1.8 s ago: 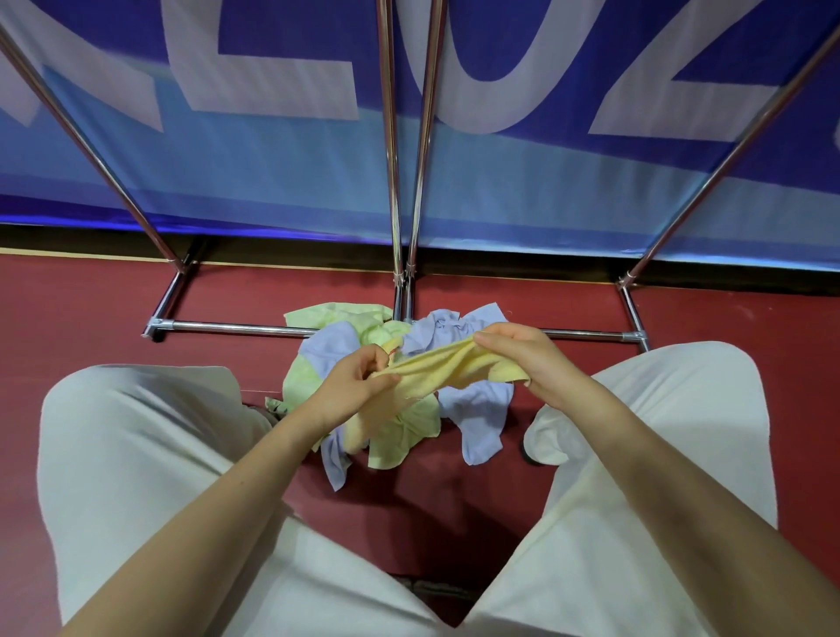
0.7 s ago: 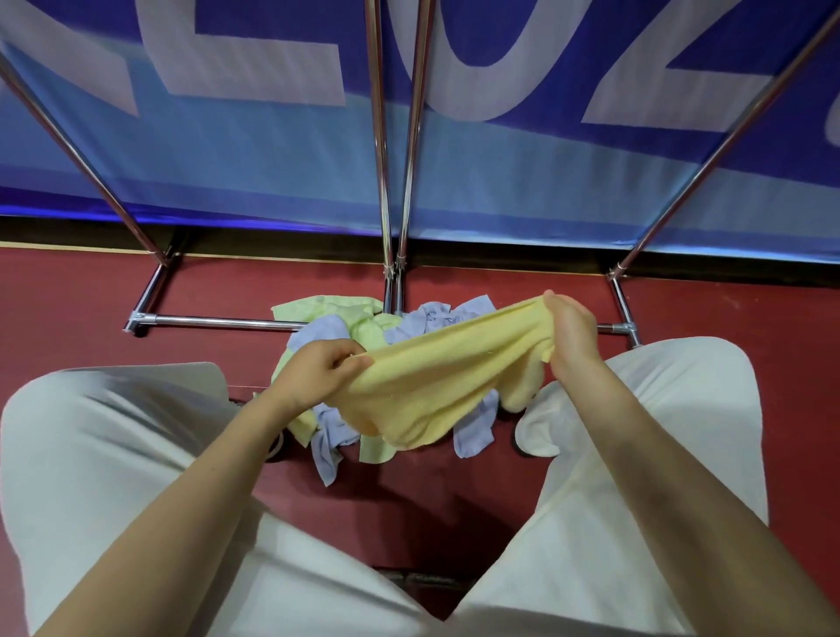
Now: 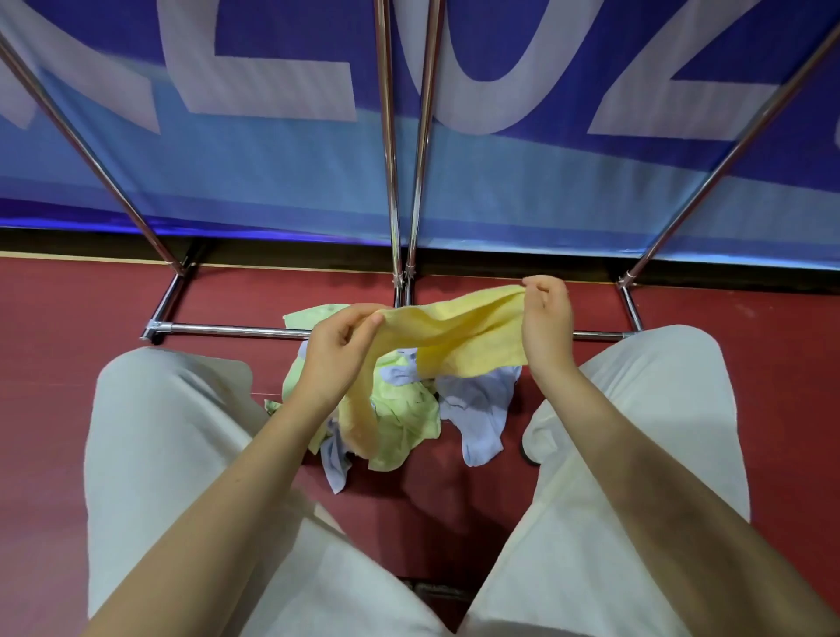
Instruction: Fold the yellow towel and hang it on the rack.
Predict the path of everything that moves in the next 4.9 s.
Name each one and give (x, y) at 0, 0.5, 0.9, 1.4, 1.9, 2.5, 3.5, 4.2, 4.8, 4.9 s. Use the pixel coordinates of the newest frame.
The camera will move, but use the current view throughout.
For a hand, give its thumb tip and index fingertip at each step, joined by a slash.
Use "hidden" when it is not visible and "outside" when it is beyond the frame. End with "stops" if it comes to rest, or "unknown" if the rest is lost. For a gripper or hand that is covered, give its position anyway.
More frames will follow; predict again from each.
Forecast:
yellow towel: (440, 339) (427, 382) (422, 371) (434, 359) (397, 423) (419, 366) (423, 363) (421, 384) stops
left hand: (376, 315)/(389, 312) (410, 309)/(424, 312) (385, 333)/(384, 340) (370, 338)/(378, 342) (407, 339)/(420, 345) (370, 347)/(374, 353) (403, 321)/(421, 323) (394, 325)/(409, 320) (392, 325)/(419, 323) (398, 328)/(423, 327)
right hand: (532, 289)/(522, 285) (424, 327)/(428, 339) (496, 310)/(493, 329) (515, 321)/(510, 332) (411, 352)/(419, 365) (453, 329)/(455, 340) (427, 328)/(422, 305) (432, 313)/(435, 323) (414, 321)/(413, 323) (418, 313)/(418, 320)

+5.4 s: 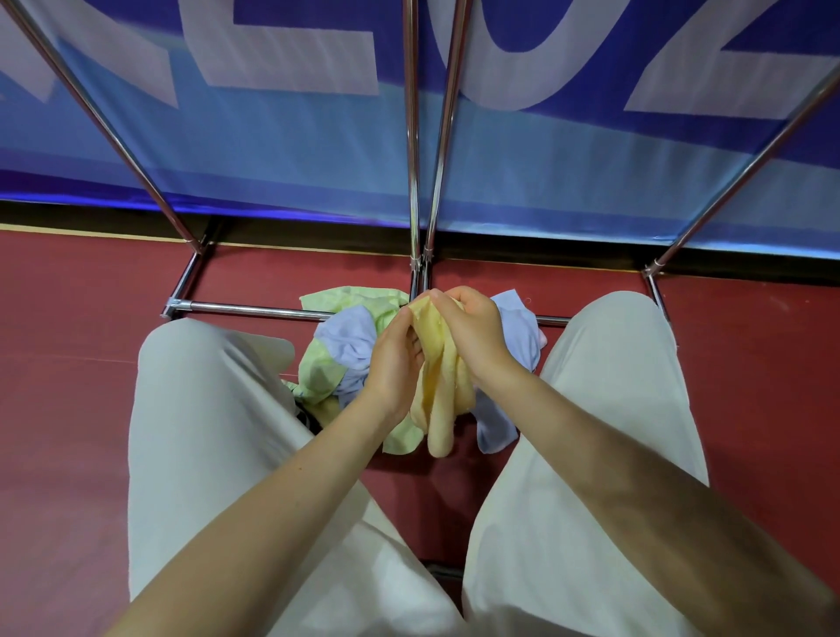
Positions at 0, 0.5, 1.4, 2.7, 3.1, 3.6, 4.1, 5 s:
yellow towel: (440, 368) (438, 375) (393, 392) (391, 387) (397, 362) (416, 347) (431, 368) (448, 374)
left hand: (414, 312)/(439, 308) (418, 311)/(436, 325) (311, 267)/(316, 295) (317, 296)/(325, 323) (283, 300)/(295, 322) (289, 310)/(302, 322) (315, 296)/(333, 316) (421, 324)/(447, 334)
right hand: (434, 291)/(433, 307) (430, 295)/(426, 310) (459, 390)/(492, 410) (490, 384)/(501, 385) (496, 345)/(499, 346) (515, 299)/(517, 309) (541, 306)/(538, 315) (467, 327)/(478, 344)

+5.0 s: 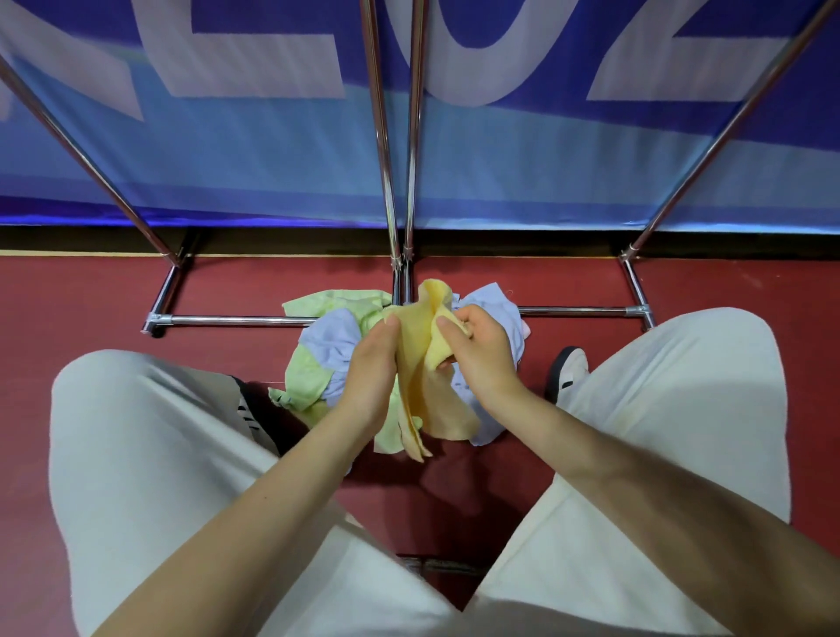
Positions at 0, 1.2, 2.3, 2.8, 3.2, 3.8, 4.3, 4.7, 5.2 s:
yellow towel: (425, 368) (423, 357) (420, 375) (402, 362) (421, 376) (425, 329) (419, 353) (412, 327) (404, 329)
left hand: (396, 321)/(423, 329) (398, 314)/(418, 307) (399, 311)/(420, 309) (364, 298)/(384, 306) (396, 316)/(414, 318) (353, 298)/(375, 315) (365, 300)/(385, 308) (378, 293)/(394, 293) (373, 282)/(392, 281)
right hand: (442, 320)/(452, 336) (418, 308)/(415, 288) (417, 323)/(428, 324) (445, 338)/(453, 338) (453, 341)/(459, 339) (476, 292)/(473, 291) (465, 291)/(470, 302) (424, 289)/(434, 306) (414, 295)/(395, 293)

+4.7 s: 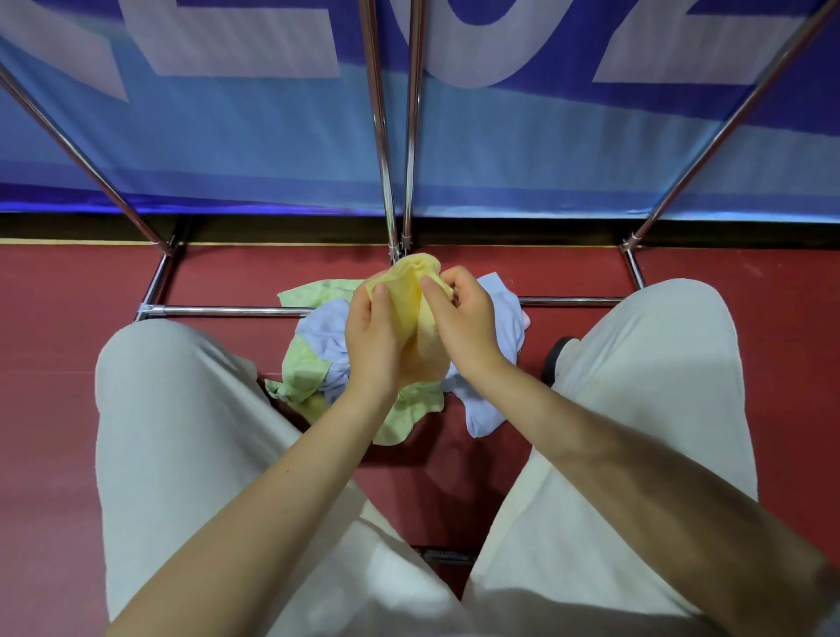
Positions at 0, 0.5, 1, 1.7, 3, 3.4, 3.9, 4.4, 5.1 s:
yellow towel: (413, 322) (406, 324) (408, 338) (386, 311) (329, 259) outside outside outside outside
left hand: (378, 287)/(395, 286) (372, 274)/(392, 274) (373, 270)/(397, 260) (363, 260)/(379, 262) (196, 210)/(204, 213) outside outside outside outside
right hand: (426, 281)/(437, 299) (416, 288)/(396, 287) (402, 283)/(409, 282) (396, 294)/(392, 299) (370, 254)/(386, 273) outside unknown

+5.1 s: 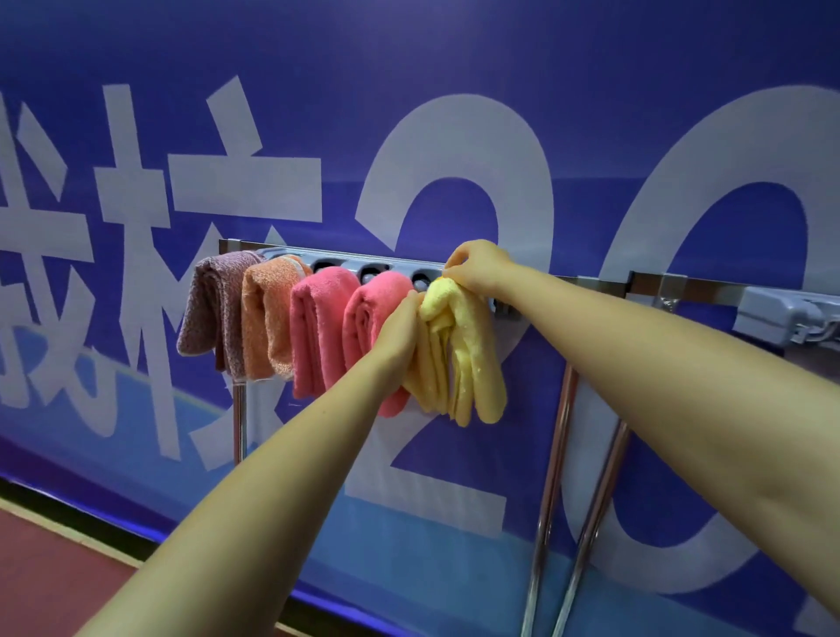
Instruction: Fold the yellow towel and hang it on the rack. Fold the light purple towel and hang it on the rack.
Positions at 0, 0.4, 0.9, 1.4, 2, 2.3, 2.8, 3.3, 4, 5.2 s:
yellow towel: (457, 348) (460, 353) (461, 357) (477, 389) hidden hidden hidden hidden hidden hidden
left hand: (420, 293)/(449, 308) (430, 306)/(447, 318) (415, 303)/(435, 294) (503, 596)/outside outside outside outside outside outside outside
right hand: (442, 272)/(444, 277) (450, 276)/(452, 300) (484, 290)/(467, 287) outside outside outside outside outside outside outside

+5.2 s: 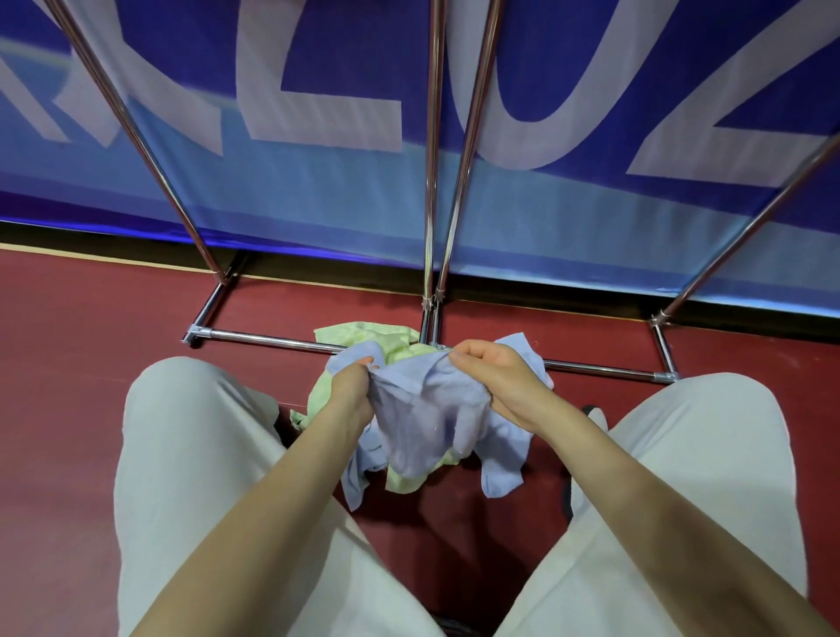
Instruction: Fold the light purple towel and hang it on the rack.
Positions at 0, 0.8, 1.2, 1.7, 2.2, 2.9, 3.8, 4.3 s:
light purple towel: (427, 410) (464, 431) (444, 426) (414, 400) (417, 453) (487, 440) (423, 410) (388, 405)
left hand: (374, 363)/(380, 366) (437, 366)/(437, 344) (427, 366)/(438, 376) (357, 317)/(373, 332) (285, 329)/(288, 322) (477, 392)/(482, 385) (361, 332)/(370, 336) (284, 338)/(291, 334)
right hand: (445, 353)/(443, 363) (458, 373)/(456, 382) (449, 372)/(448, 381) (444, 396)/(475, 414) (479, 443)/(512, 450) (499, 363)/(494, 369) (491, 394)/(496, 410) (496, 404)/(494, 415)

